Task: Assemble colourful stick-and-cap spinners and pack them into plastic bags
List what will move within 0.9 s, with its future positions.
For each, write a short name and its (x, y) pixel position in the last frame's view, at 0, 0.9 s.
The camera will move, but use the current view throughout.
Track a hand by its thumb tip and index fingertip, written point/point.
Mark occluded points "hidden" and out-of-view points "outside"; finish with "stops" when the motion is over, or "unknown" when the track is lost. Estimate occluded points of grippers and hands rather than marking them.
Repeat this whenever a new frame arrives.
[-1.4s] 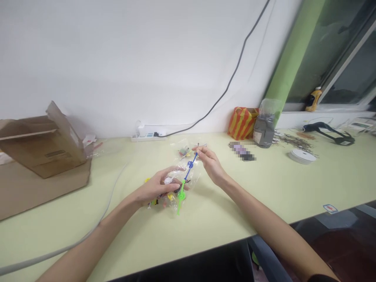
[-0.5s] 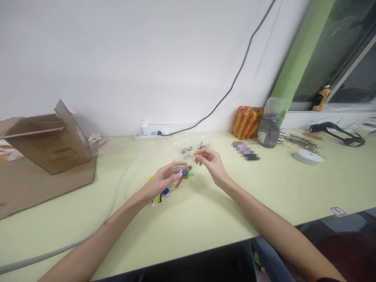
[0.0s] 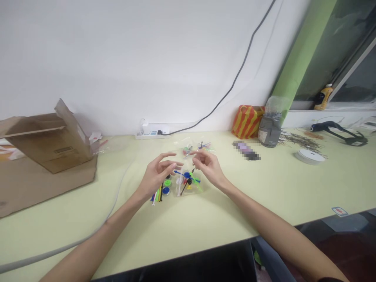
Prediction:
right hand: (193, 159)/(190, 155) (191, 160)/(193, 164)

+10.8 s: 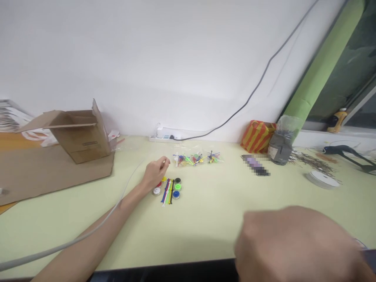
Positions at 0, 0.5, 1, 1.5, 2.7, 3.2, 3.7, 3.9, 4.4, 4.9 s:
empty clear plastic bag: hidden hidden hidden hidden hidden hidden (188, 156) (188, 156) (190, 162) (189, 166)
left hand: (168, 162)/(169, 166) (168, 162)/(169, 167) (168, 163)/(169, 167) (163, 159)/(166, 162) (165, 164)/(164, 162) (162, 160)/(163, 153) (175, 158)/(177, 159) (176, 157)/(176, 158) (176, 157)/(176, 158) (174, 157)/(171, 164)
right hand: outside (206, 172)/(208, 177) (207, 173)/(208, 177) (207, 173)/(207, 178) (207, 174)/(207, 178) (207, 173)/(208, 178) (203, 173)/(198, 161) (205, 172)/(202, 158) (207, 168)/(208, 170) (214, 166)/(212, 176)

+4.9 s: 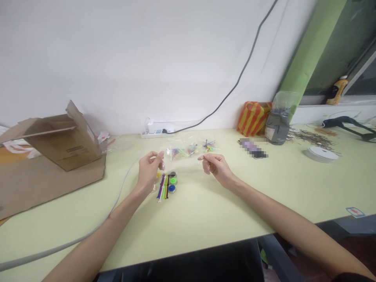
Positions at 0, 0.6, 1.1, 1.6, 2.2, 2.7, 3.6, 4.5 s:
empty clear plastic bag: (181, 159) (191, 156) (195, 160) (201, 173) hidden hidden hidden hidden
black round cap: (173, 174) (173, 174) (173, 174) (173, 174) (173, 174) (174, 173) (164, 156) (160, 154)
black plastic stick: (167, 186) (167, 186) (167, 186) (167, 186) (167, 186) (167, 186) (167, 186) (162, 178)
left hand: (164, 152)/(162, 160) (165, 153)/(162, 145) (181, 167)/(185, 151) (183, 168)/(193, 160) (154, 158)/(153, 148) (169, 161)/(175, 157) (168, 158)/(167, 154) (163, 157)/(163, 154)
right hand: (206, 156)/(205, 167) (203, 160)/(198, 161) (200, 166)/(193, 167) (188, 182)/(178, 171) (193, 177)/(182, 173) (176, 172)/(174, 174) (170, 183)/(168, 184) (169, 171)/(168, 173)

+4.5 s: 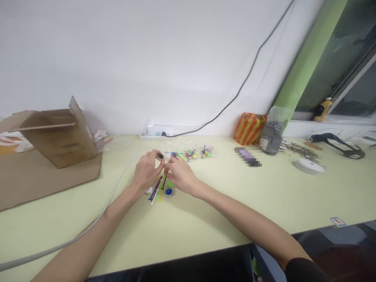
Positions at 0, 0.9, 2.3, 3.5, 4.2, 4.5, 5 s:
black round cap: (160, 156) (182, 169) (181, 171) (181, 168) (181, 168) (181, 169) (187, 168)
black plastic stick: (165, 180) (192, 162) (183, 171) (183, 168) stops
left hand: (163, 159)/(163, 156) (180, 174)/(184, 170) (182, 174)/(187, 170) (181, 172)/(187, 165) (180, 171)/(185, 168) (179, 172)/(186, 168) (170, 164)/(177, 157)
right hand: (168, 173)/(166, 176) (187, 168)/(187, 166) (184, 170)/(185, 172) (187, 170)/(182, 169) (185, 171)/(181, 170) (184, 172)/(180, 171) (192, 164)/(190, 171)

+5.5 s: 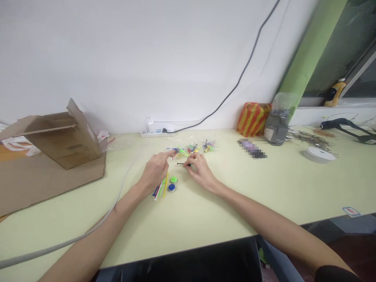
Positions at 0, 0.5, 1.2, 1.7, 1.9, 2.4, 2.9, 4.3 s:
green round cap: (173, 180) (170, 169) (166, 155) (165, 159) (167, 156) stops
left hand: (166, 161)/(176, 152) (181, 170)/(186, 160) (166, 159)/(164, 158) (166, 158)/(164, 162) (168, 159)/(165, 163) stops
right hand: (189, 168)/(183, 168) (185, 173)/(184, 173) (174, 179)/(167, 178) (167, 182)/(163, 183) (168, 181)/(162, 183) (168, 181)/(165, 181) (169, 180)/(167, 182) (172, 173)/(170, 177)

